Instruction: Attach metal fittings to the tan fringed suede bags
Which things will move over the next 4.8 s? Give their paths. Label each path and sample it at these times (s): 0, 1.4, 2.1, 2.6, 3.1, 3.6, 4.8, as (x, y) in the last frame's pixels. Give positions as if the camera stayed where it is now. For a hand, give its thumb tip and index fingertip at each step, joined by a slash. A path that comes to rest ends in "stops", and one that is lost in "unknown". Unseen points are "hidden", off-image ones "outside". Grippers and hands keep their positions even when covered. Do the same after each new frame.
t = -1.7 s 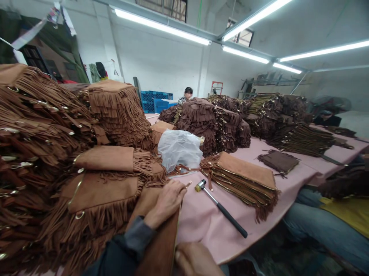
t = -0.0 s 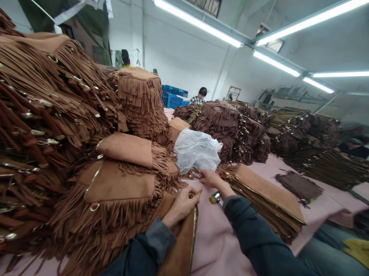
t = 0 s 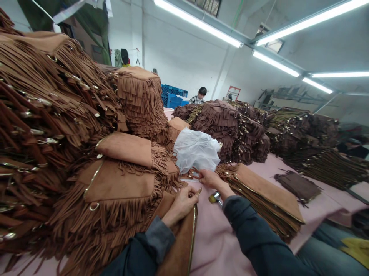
tan fringed suede bag: (179, 238) (184, 256) (186, 259) (187, 260) (185, 257) (189, 257) (181, 265)
suede pull tab with gold fitting: (195, 174) (213, 194) (212, 194) (214, 194) (211, 196) (203, 196) (203, 202)
left hand: (197, 198)/(199, 198) (203, 198)/(205, 198) (201, 200)/(206, 194) (205, 197)/(207, 194) (201, 200)/(205, 197) (207, 202)/(208, 199) (203, 202)/(199, 204)
right hand: (202, 181)/(200, 179) (210, 196)/(208, 195) (209, 195)/(207, 194) (211, 194)/(208, 193) (208, 198)/(205, 197) (209, 204)/(202, 198) (223, 211)/(219, 201)

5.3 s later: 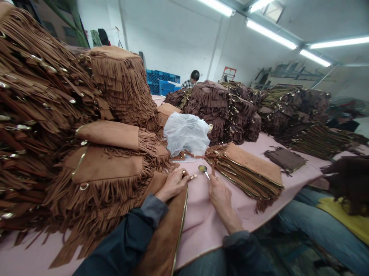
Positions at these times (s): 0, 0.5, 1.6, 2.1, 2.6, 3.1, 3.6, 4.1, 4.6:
small mallet with black handle: (210, 182) (215, 190) stops
tan fringed suede bag: (166, 226) (165, 217) (256, 162) stops
tan fringed suede bag: (113, 135) (113, 135) (113, 135) (113, 135) (115, 140) (178, 168) (187, 166) (187, 196) (177, 218)
left hand: (189, 177)/(188, 179) (186, 171)/(186, 173) (182, 174)/(183, 174) (181, 181)/(182, 180) (180, 179)/(184, 178) (162, 161)/(166, 156) (165, 158)/(163, 152) unknown
right hand: (211, 182)/(208, 177) (175, 210)/(175, 199) (247, 167)/(244, 166) (208, 165)/(206, 161) (131, 155)/(129, 148) (201, 188)/(195, 190) (205, 200)/(208, 184) (224, 188)/(220, 179) (200, 181)/(200, 171)

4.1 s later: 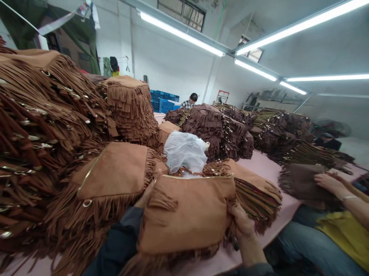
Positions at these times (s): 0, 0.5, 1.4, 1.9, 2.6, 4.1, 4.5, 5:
tan fringed suede bag: (187, 213) (177, 239) (163, 233) (168, 227) (173, 240) (172, 248) (170, 250) (172, 246)
suede pull tab with gold fitting: hidden hidden hidden (177, 175) (182, 178) (186, 186) (182, 199) (182, 190)
right hand: (222, 204)/(218, 196) (199, 198)/(199, 188) (166, 220)/(165, 204) (180, 177)/(178, 177) (184, 182)/(180, 181) (186, 189)/(181, 187) (186, 195)/(179, 194) (188, 189)/(189, 190)

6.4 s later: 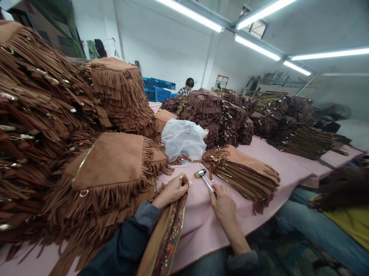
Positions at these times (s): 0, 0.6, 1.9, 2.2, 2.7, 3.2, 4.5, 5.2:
small mallet with black handle: (212, 190) (206, 193) (204, 181) (204, 181) (204, 180) (207, 182) (220, 191) (220, 200)
tan fringed suede bag: (164, 234) (167, 234) (190, 242) (189, 241) (187, 242) (192, 253) (191, 256) (189, 257)
suede pull tab with gold fitting: (186, 182) (185, 182) hidden hidden hidden hidden (200, 187) (197, 190)
left hand: (188, 185)/(188, 184) (189, 188)/(189, 186) (200, 189)/(200, 188) (201, 192)/(201, 192) (198, 188)/(198, 189) (204, 193)/(202, 193) (200, 192)/(200, 191) (192, 193)/(197, 190)
right hand: (211, 192)/(210, 191) (205, 192)/(202, 192) (202, 181)/(203, 185) (202, 182)/(203, 185) (201, 182)/(203, 185) (203, 182)/(204, 186) (223, 195)/(219, 185) unknown

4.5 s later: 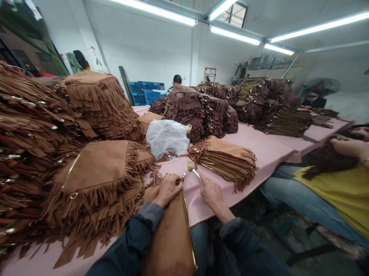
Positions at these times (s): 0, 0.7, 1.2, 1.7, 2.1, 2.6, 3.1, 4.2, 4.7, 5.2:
tan fringed suede bag: (170, 234) (167, 234) (193, 205) (243, 147) (233, 152) stops
tan fringed suede bag: (97, 166) (97, 166) (97, 166) (99, 166) (99, 169) (152, 199) (156, 214) (147, 214) (154, 216) (156, 216)
left hand: (181, 183)/(182, 182) (173, 184)/(178, 181) (161, 179)/(163, 175) (120, 192)/(122, 180) (113, 191)/(119, 187) (170, 229)/(171, 223) (133, 184)/(136, 186) (167, 183)/(174, 177) (174, 182)/(177, 177) (175, 183)/(177, 177)

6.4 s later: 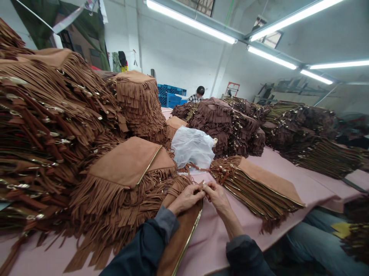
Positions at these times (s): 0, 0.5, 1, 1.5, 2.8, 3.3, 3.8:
tan fringed suede bag: (183, 230) (184, 223) (183, 225) (183, 234) stops
suede pull tab with gold fitting: hidden (195, 165) (212, 172) (209, 184) (209, 186) (214, 187) (210, 187)
left hand: (204, 194)/(206, 198) (203, 194)/(203, 195) (202, 186)/(201, 190) (204, 188)/(203, 189) (202, 192)/(203, 194) stops
right hand: (203, 186)/(204, 190) (196, 167)/(196, 166) (208, 172)/(208, 171) (211, 188)/(212, 185) (208, 189)/(208, 186) (212, 186)/(212, 185) (211, 185)/(210, 184)

